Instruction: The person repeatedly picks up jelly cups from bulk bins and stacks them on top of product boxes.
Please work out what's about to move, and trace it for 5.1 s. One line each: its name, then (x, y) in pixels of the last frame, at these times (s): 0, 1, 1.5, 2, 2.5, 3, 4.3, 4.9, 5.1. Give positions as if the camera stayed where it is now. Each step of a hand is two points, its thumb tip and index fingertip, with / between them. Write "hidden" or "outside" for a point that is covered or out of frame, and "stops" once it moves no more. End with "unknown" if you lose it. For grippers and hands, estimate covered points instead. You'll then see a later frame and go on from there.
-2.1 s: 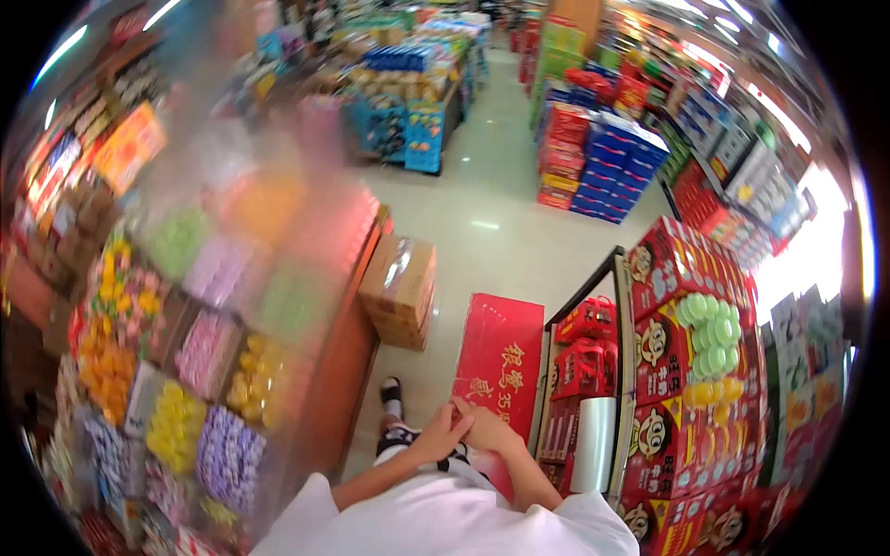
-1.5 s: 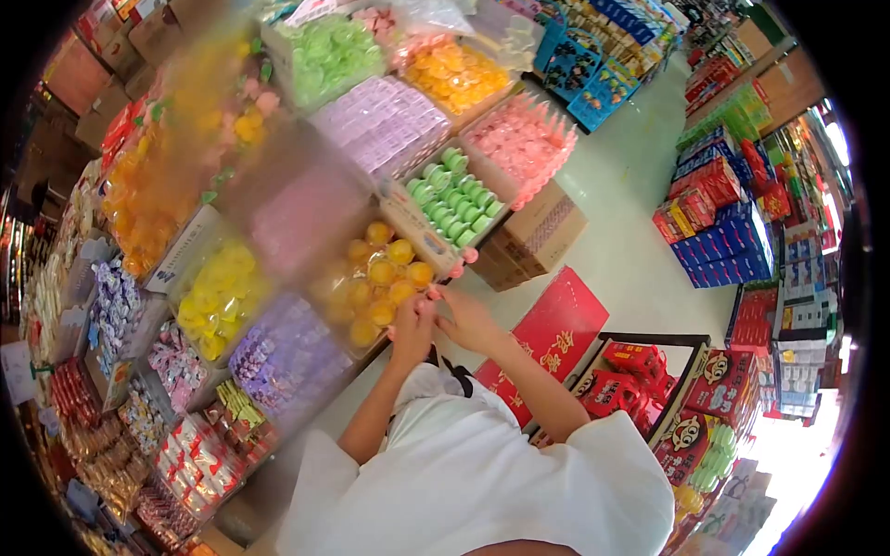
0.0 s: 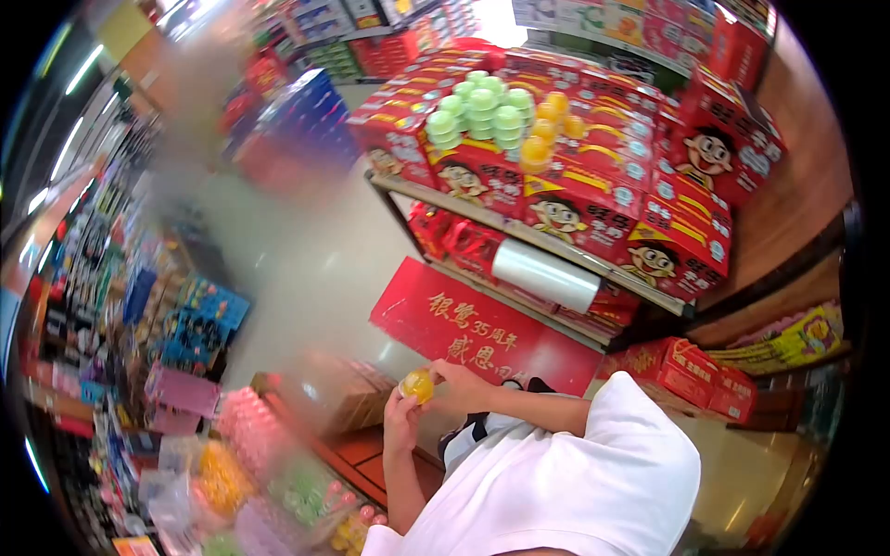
orange jelly cup: (417, 386) (591, 157) (576, 119) stops
left hand: (412, 398)/(413, 381) (589, 171)/(581, 163) (588, 143)/(568, 132) (590, 139)/(565, 128) (597, 179)/(584, 158) (495, 319)/(490, 313) (338, 499)/(339, 494) (354, 547)/(352, 551) (373, 532)/(366, 533)
right hand: (427, 407)/(424, 377) (589, 164)/(602, 143) (573, 125)/(584, 107) (571, 125)/(583, 106) (577, 120)/(593, 102) (504, 275)/(500, 254) (332, 504)/(309, 498) (356, 535)/(346, 534) (368, 530)/(364, 526)

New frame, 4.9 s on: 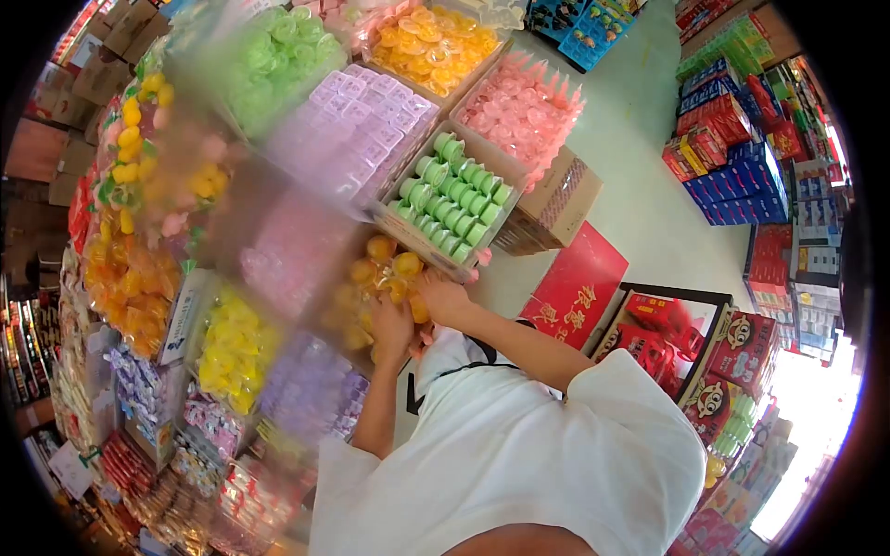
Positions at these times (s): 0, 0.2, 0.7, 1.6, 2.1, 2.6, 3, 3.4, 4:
orange jelly cup: hidden hidden hidden (648, 426) (671, 447) (703, 485) stops
left hand: (403, 299)/(388, 290) (425, 314)/(415, 299) (458, 312)/(442, 287) (624, 427)/(643, 402) (645, 445)/(663, 424) (677, 478)/(697, 464) (684, 487)/(699, 484) (680, 488)/(693, 484) (672, 485)/(687, 478)
right hand: (426, 302)/(420, 282) (422, 302)/(421, 291) (434, 312)/(429, 294) (627, 421)/(645, 406) (657, 442)/(665, 438) (690, 479)/(699, 486) stops

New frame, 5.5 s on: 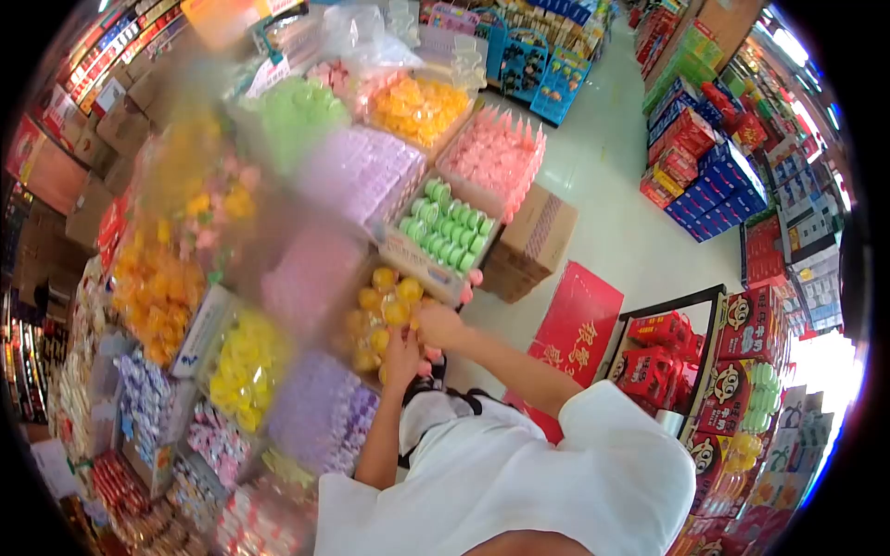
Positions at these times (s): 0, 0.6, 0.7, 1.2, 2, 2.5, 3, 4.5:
orange jelly cup: hidden hidden (415, 313) (586, 403) (679, 476) (730, 478) (739, 464) (739, 463)
left hand: (413, 335)/(413, 330) (413, 330)/(405, 315) (409, 330)/(405, 319) (594, 412)/(596, 402) (682, 485)/(684, 474) (723, 486)/(730, 469) (729, 478)/(738, 459) (597, 473)/(580, 458)
right hand: (419, 330)/(419, 317) (413, 325)/(416, 317) (425, 334)/(426, 315) (582, 422)/(597, 398) (676, 484)/(686, 485) (727, 480)/(737, 485) (734, 465)/(746, 467) (581, 473)/(585, 457)

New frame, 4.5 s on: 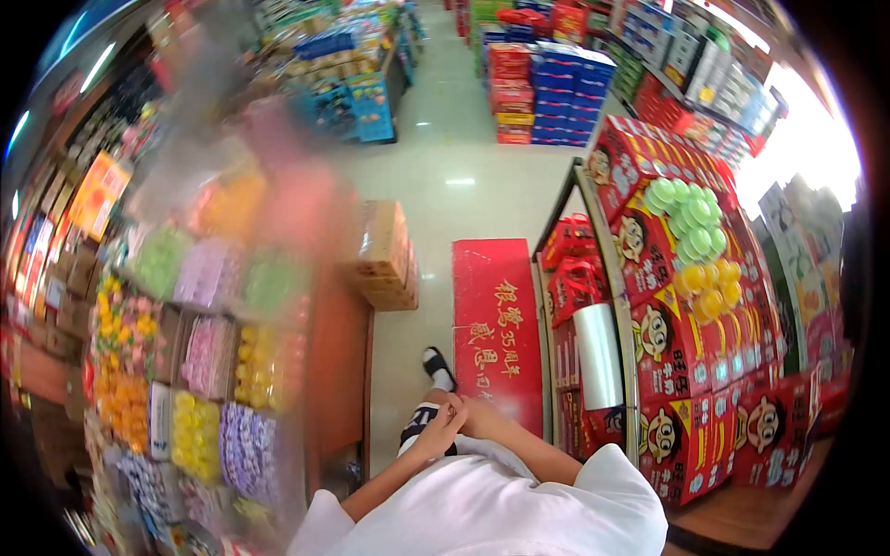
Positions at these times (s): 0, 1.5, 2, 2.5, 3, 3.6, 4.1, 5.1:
orange jelly cup: hidden hidden (305, 327) (476, 338) (615, 344) (737, 282) (740, 267) (739, 267)
left hand: (466, 413)/(454, 406) (260, 354)/(265, 355) (313, 334)/(318, 328) (472, 340)/(483, 339) (614, 351)/(617, 345) (733, 289)/(738, 265) (733, 272)/(732, 261) (725, 262)/(730, 251)
right hand: (451, 420)/(448, 402) (260, 344)/(256, 336) (312, 349)/(300, 329) (473, 357)/(500, 339) (605, 351)/(630, 346) (728, 286)/(750, 284) (735, 268)/(749, 265) (720, 346)/(731, 351)

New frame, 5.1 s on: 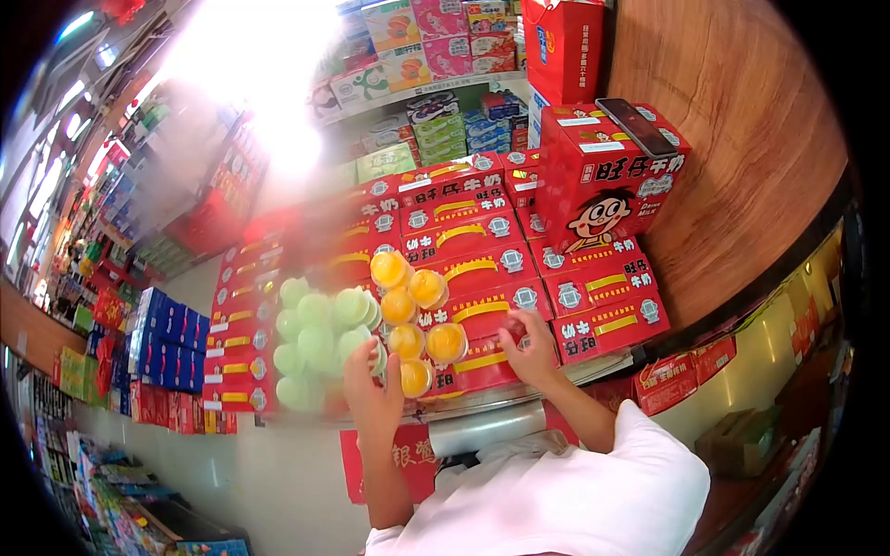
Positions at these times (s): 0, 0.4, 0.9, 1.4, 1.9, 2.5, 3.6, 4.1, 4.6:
orange jelly cup: hidden hidden hidden hidden hidden hidden outside (502, 519) (442, 379)
left hand: (393, 358)/(375, 344) (443, 501)/(428, 495) outside outside outside outside outside (516, 524)/(490, 518) (458, 408)/(423, 391)
right hand: (502, 335)/(510, 314) (476, 430)/(475, 416) outside outside outside outside outside (515, 535)/(504, 512) (449, 397)/(453, 363)

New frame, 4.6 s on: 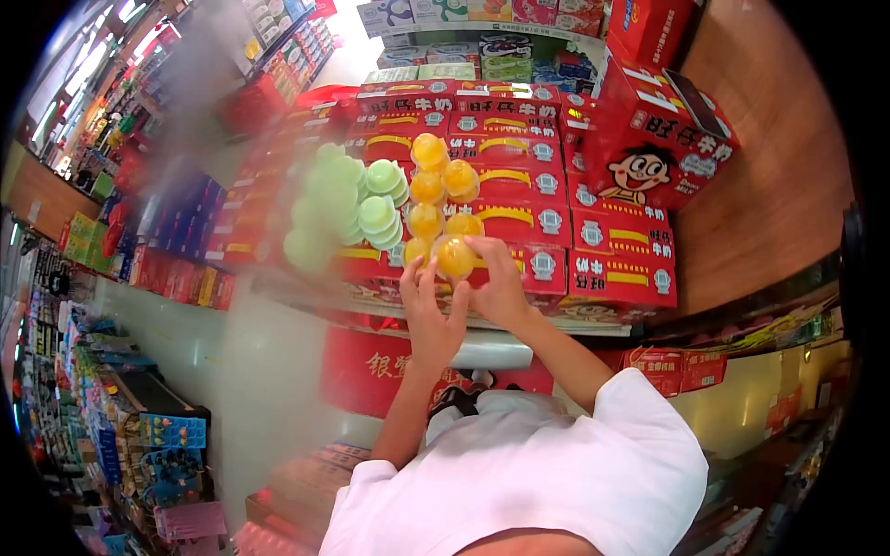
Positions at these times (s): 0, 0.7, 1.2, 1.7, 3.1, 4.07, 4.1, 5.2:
orange jelly cup: (453, 257) (425, 177) stops
orange jelly cup: hidden hidden hidden hidden hidden outside outside (448, 448)
left hand: (461, 288)/(433, 261) (434, 193)/(404, 176) (439, 202)/(394, 182) (429, 447)/(418, 437) outside outside outside (446, 449)/(426, 447)
right hand: (455, 278)/(470, 240) (424, 190)/(428, 158) (455, 217)/(465, 181) (479, 425)/(469, 400) outside outside outside (454, 468)/(452, 439)

